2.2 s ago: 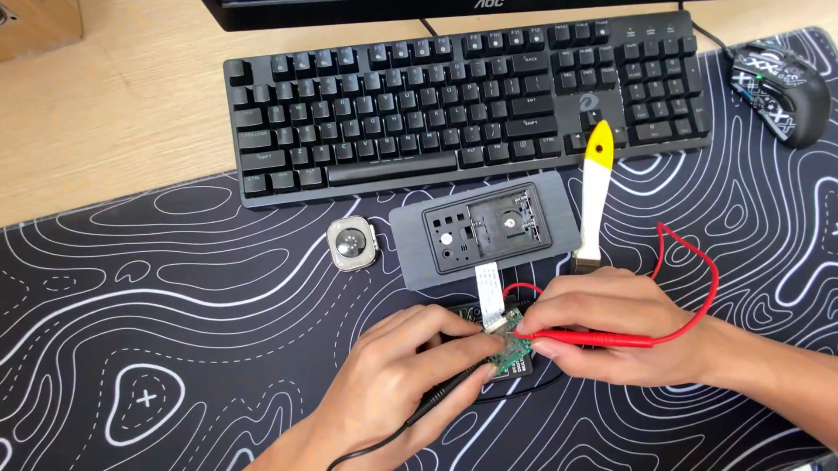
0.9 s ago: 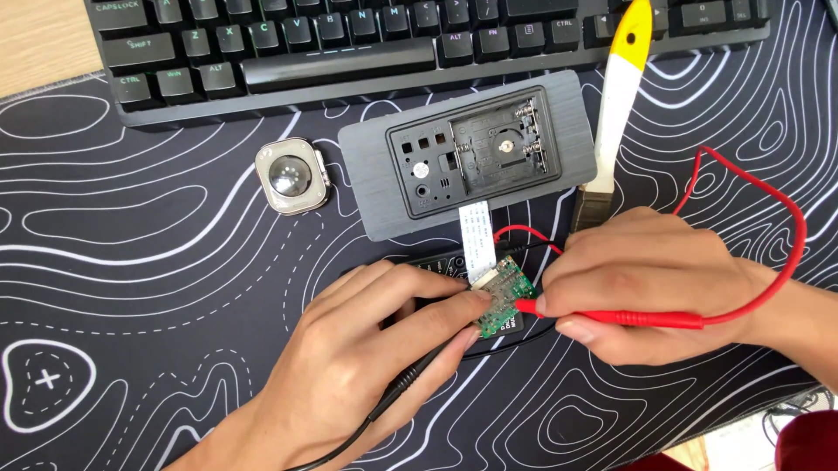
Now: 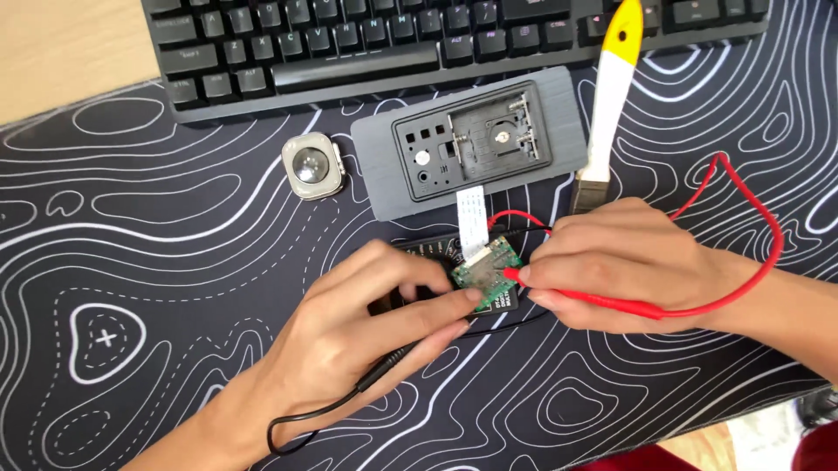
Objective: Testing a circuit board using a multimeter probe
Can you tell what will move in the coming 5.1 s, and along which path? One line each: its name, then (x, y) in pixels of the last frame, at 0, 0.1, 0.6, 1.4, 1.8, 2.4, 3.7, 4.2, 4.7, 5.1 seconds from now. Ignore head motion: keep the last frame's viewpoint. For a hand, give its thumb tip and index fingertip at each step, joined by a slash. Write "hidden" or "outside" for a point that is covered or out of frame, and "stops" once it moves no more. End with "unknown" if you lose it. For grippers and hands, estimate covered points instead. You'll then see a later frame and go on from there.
red multimeter probe: (587, 297) (583, 296) (579, 245) (592, 263) (579, 267) (579, 272) (585, 272) (587, 272) (567, 276) (572, 261)
black multimeter probe: (393, 358) (393, 358) (408, 326) (403, 338) (397, 343) (402, 339) (399, 342) (404, 335) stops
right hand: (539, 299)/(527, 280) (535, 301)/(523, 278) (531, 267)/(521, 249) (557, 282)/(538, 262) (551, 285)/(527, 260) (550, 284)/(534, 268) (552, 279)/(538, 266) (553, 281)/(536, 267) (538, 285)/(515, 261) (544, 279)/(525, 249)

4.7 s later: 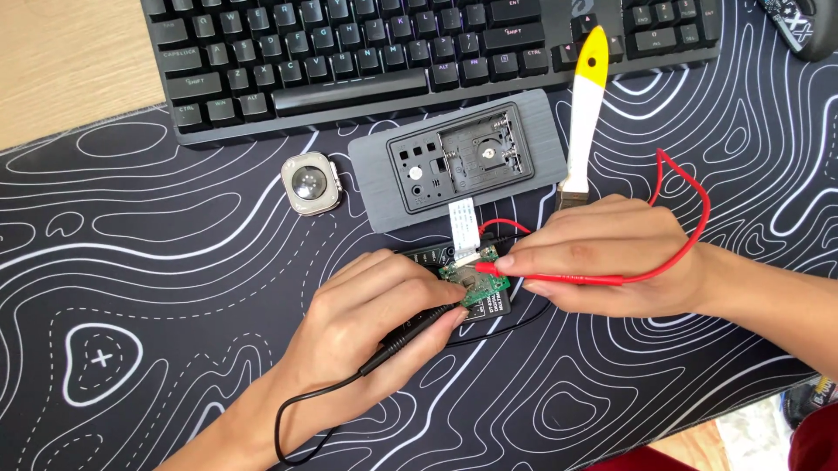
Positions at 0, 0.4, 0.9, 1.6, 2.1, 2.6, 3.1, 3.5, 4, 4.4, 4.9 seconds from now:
red multimeter probe: (553, 277) (557, 264) (548, 268) (551, 265) (546, 267) (546, 265) (555, 257) (562, 252) (552, 259) (553, 258) (562, 254)
right hand: (526, 287)/(504, 265) (532, 282)/(513, 254) (526, 283)/(503, 257) (529, 286)/(506, 249) (526, 285)/(503, 251) (530, 283)/(503, 251) (537, 276)/(508, 245) (542, 271)/(512, 244) (534, 277)/(505, 248) (535, 275)/(503, 247) (539, 272)/(510, 244)

